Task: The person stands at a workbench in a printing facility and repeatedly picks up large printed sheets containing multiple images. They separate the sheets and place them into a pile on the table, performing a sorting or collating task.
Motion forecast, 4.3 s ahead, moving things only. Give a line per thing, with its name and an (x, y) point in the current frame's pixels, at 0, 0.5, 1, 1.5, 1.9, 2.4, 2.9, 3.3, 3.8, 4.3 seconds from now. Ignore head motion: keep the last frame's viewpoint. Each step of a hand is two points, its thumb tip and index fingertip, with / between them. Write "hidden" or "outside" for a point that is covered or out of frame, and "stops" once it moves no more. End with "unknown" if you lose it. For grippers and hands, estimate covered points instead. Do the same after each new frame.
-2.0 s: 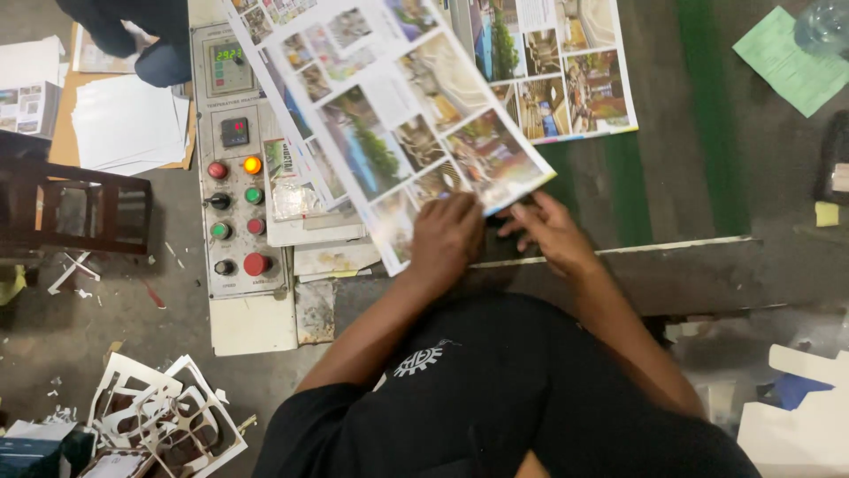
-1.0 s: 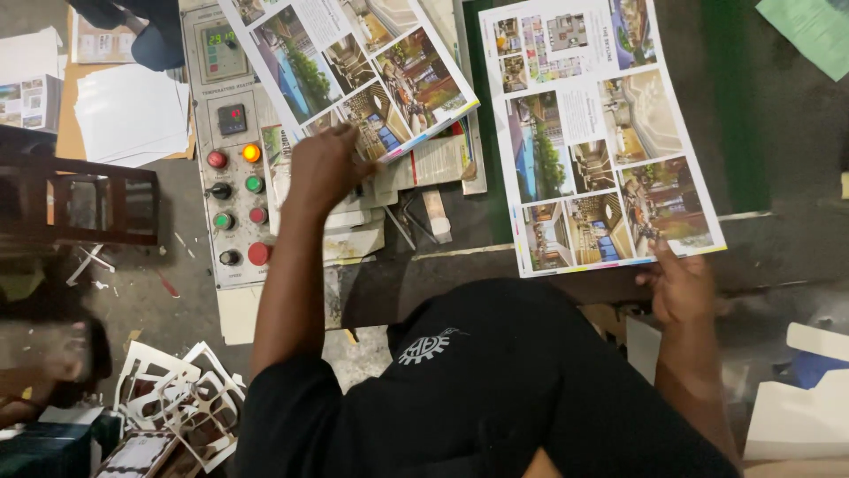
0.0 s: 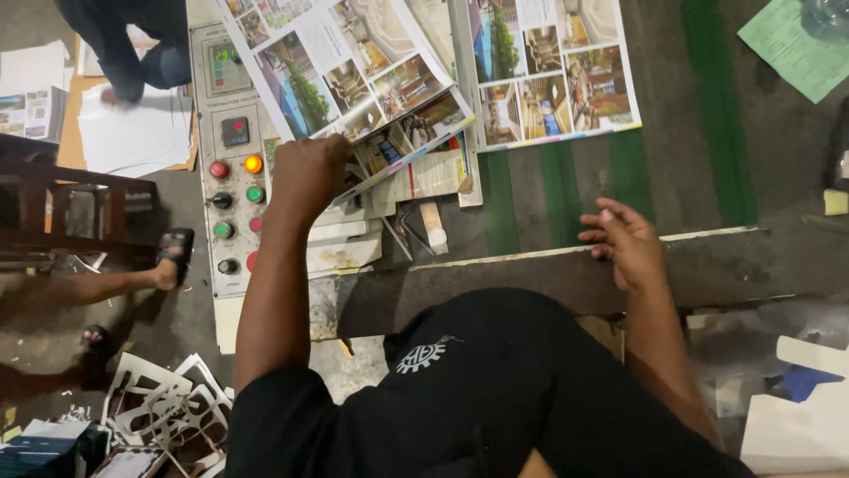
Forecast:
printed photo sheet: (334, 56) (406, 60) (569, 117) (571, 106) (563, 31) (563, 31) hidden hidden hidden hidden
printed photo sheet: hidden hidden (351, 65) (348, 67) (320, 44) (444, 92) (596, 140) (577, 127) (563, 58) (563, 58)
printed photo sheet: hidden hidden hidden hidden hidden (299, 80) (299, 80) (357, 65) (347, 66) (456, 107)
left hand: (347, 162)/(341, 158) (431, 186)/(437, 166) (410, 183)/(381, 144) (367, 177)/(368, 181) (341, 162)/(343, 148) (479, 233)/(482, 210) (391, 176)/(374, 148) (379, 167)/(379, 171) (380, 170)/(380, 153) (475, 217)/(475, 189)
right hand: (607, 213)/(601, 201) (518, 191)/(510, 169) (631, 221)/(630, 219) (617, 212)/(614, 209) (608, 158)/(603, 157) (540, 181)/(534, 180) (658, 247)/(659, 240) (628, 234)/(628, 227) (615, 203)/(609, 196) (560, 181)/(553, 176)

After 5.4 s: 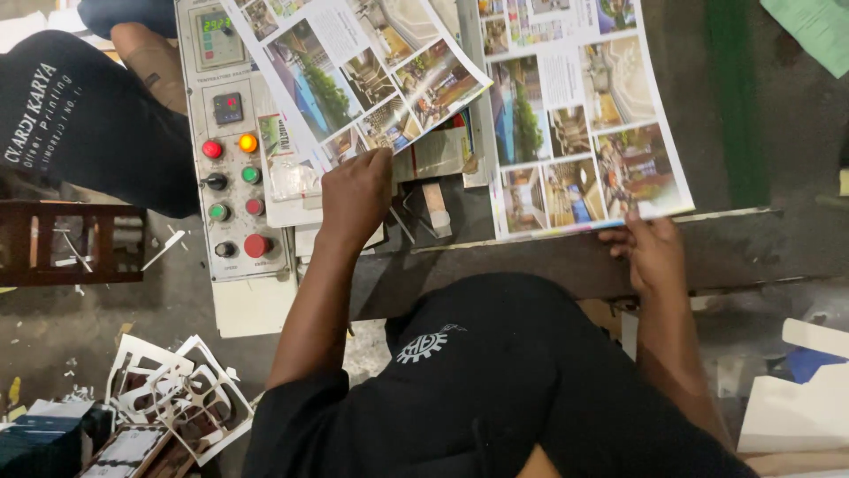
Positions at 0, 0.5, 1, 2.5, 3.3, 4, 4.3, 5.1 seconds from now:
printed photo sheet: (578, 96) (571, 35) (571, 35) hidden hidden hidden hidden hidden
printed photo sheet: (356, 56) (362, 59) (481, 95) (559, 49) hidden hidden hidden hidden
printed photo sheet: hidden hidden (307, 58) (360, 55) (579, 106) (586, 104) (573, 68) (599, 9)
printed photo sheet: hidden hidden hidden hidden (344, 42) (361, 54) (355, 56) (501, 97)
left hand: (385, 164)/(386, 159) (411, 178)/(409, 164) (434, 185)/(440, 168) (404, 176)/(402, 165) (385, 163)/(364, 146) (391, 164)/(388, 168) (391, 165)/(388, 168) (403, 169)/(405, 156)
right hand: (631, 213)/(628, 207) (602, 192)/(597, 180) (587, 181)/(580, 178) (615, 185)/(610, 174) (652, 211)/(645, 212) (634, 225)/(629, 221) (617, 178)/(610, 184) (600, 197)/(595, 196)

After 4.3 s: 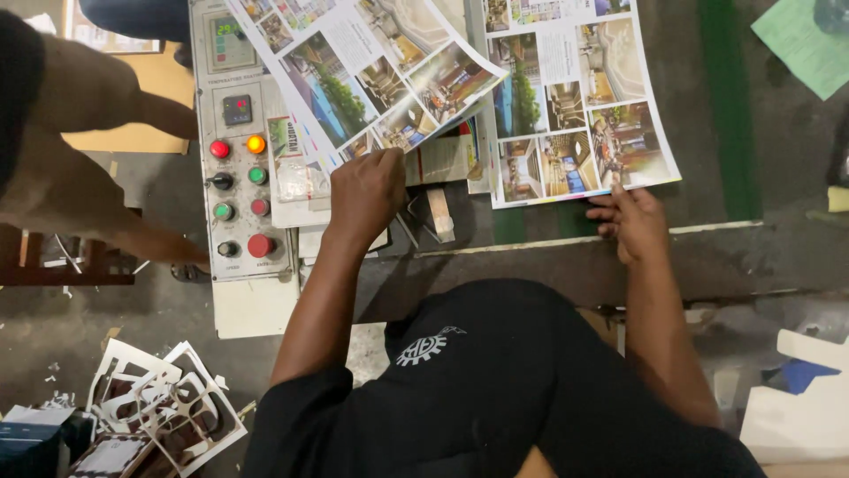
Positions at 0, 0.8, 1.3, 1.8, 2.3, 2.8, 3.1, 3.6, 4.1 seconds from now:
printed photo sheet: (576, 77) (603, 20) hidden hidden hidden hidden hidden hidden hidden
printed photo sheet: (369, 56) (509, 99) (600, 132) (587, 101) (598, 40) (598, 40) hidden hidden hidden
printed photo sheet: hidden (320, 65) (353, 46) (375, 57) (408, 70) (506, 100) (582, 130) (596, 137) (571, 80)
printed photo sheet: hidden hidden hidden hidden hidden (339, 48) (339, 48) (384, 43) (364, 50)
left hand: (397, 164)/(395, 167) (409, 170)/(410, 157) (364, 148)/(357, 151) (391, 172)/(391, 168) (433, 201)/(432, 188) (410, 170)/(415, 161) (378, 164)/(362, 156) (379, 156)/(379, 159) (382, 166)/(382, 165)
right hand: (617, 185)/(609, 191) (600, 203)/(595, 202) (653, 245)/(646, 240) (614, 220)/(613, 214) (587, 209)/(577, 198) (599, 197)/(595, 196) (654, 231)/(651, 227) (658, 246)/(652, 240) (612, 183)/(607, 189)

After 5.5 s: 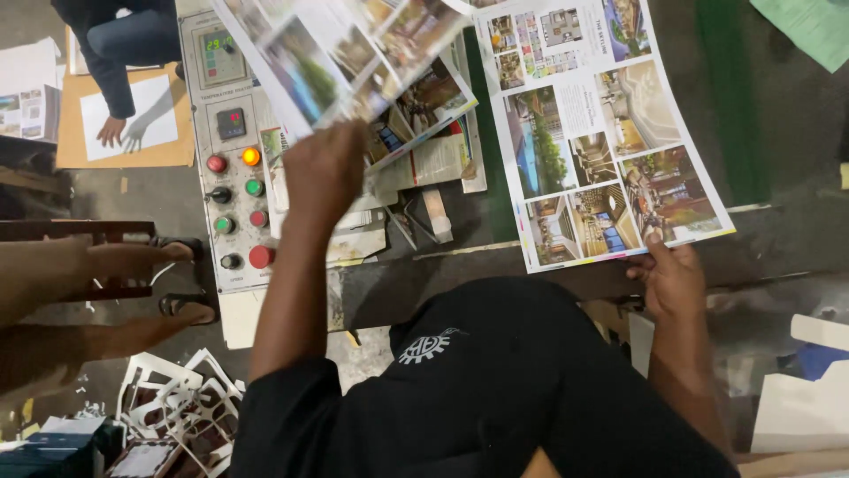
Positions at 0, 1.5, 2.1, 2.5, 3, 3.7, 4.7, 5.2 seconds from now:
printed photo sheet: (338, 40) (549, 102) (597, 130) (576, 89) (572, 46) hidden hidden hidden
printed photo sheet: hidden (336, 51) (352, 45) (362, 57) (399, 83) (568, 114) (571, 75) (554, 24)
printed photo sheet: hidden hidden hidden hidden (275, 81) (275, 81) (350, 57) (411, 73)
left hand: (357, 134)/(358, 141) (392, 160)/(368, 135) (369, 143)/(371, 147) (388, 162)/(384, 166) (452, 210)/(451, 199) (375, 162)/(363, 154) (380, 167)/(382, 163) (443, 186)/(440, 177)
right hand: (653, 235)/(650, 229) (635, 200)/(632, 192) (656, 237)/(651, 229) (621, 199)/(617, 196) (565, 205)/(557, 189) (650, 219)/(645, 213) (617, 178)/(613, 183) (562, 147)/(587, 113)

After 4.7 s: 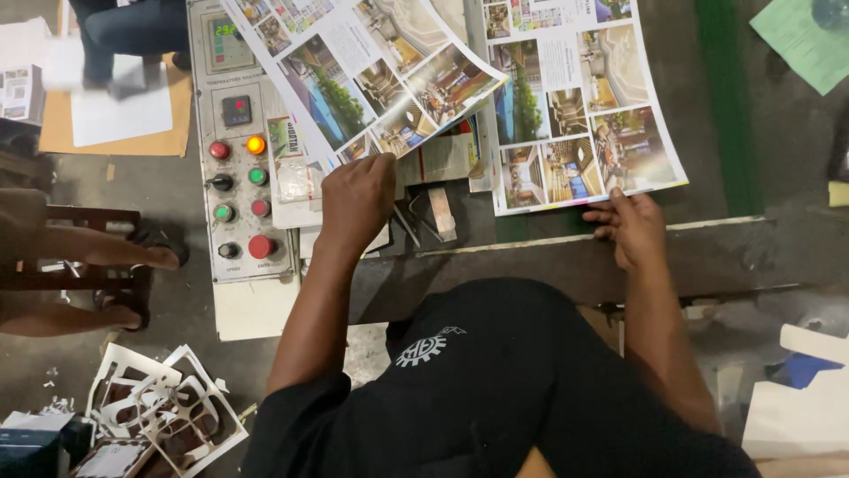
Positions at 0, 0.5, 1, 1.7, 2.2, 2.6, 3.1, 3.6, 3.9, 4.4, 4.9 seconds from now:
printed photo sheet: (578, 82) (571, 27) (571, 27) hidden hidden hidden hidden hidden hidden hidden hidden
printed photo sheet: (369, 56) (432, 69) (431, 69) (590, 111) (573, 64) (603, 2) (603, 2) hidden hidden hidden hidden
printed photo sheet: hidden (297, 72) (297, 72) (297, 72) (337, 38) (366, 45) (518, 96) (617, 133) (607, 116) (599, 29) (599, 29)
printed photo sheet: hidden hidden hidden hidden hidden hidden (315, 54) (353, 37) (357, 43) (354, 57) (461, 95)
left hand: (388, 168)/(391, 163) (449, 188)/(447, 178) (461, 204)/(459, 191) (386, 174)/(360, 139) (358, 156)/(360, 155) (405, 173)/(405, 165) (417, 181)/(410, 166) (378, 138)/(376, 137) (383, 143)/(382, 143) (395, 171)/(394, 160) (492, 215)/(486, 205)
right hand: (616, 190)/(611, 195) (564, 157)/(588, 125) (552, 157)/(551, 144) (631, 221)/(633, 216) (594, 168)/(592, 164) (558, 189)/(550, 179) (583, 188)/(574, 188) (654, 233)/(653, 222) (629, 227)/(627, 218) (620, 173)/(612, 169) (547, 188)/(539, 180)

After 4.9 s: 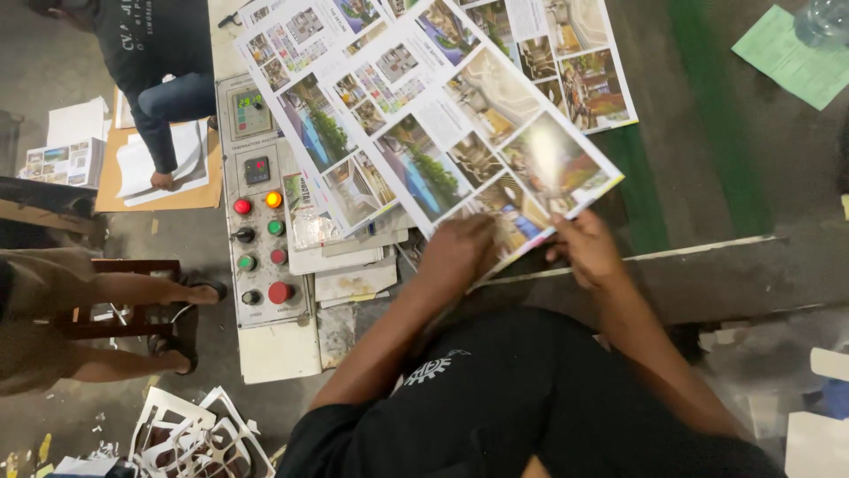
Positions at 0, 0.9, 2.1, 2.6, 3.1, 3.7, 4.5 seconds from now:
printed photo sheet: (464, 135) (599, 166) (581, 67) hidden hidden hidden hidden
printed photo sheet: (325, 113) (366, 96) (457, 124) (583, 150) (581, 152) (565, 98) hidden
printed photo sheet: hidden hidden (321, 119) (365, 104) (384, 105) (410, 121) (591, 150)
left hand: (497, 244)/(491, 235) (378, 170)/(377, 171) (489, 244)/(479, 214) (376, 201)/(371, 201) (394, 192)/(391, 195) (464, 230)/(460, 224) (397, 197)/(380, 196)
right hand: (553, 217)/(546, 210) (653, 269)/(650, 266) (556, 206)/(546, 203) (668, 250)/(663, 245) (645, 256)/(640, 249) (578, 224)/(572, 211) (663, 256)/(663, 242)

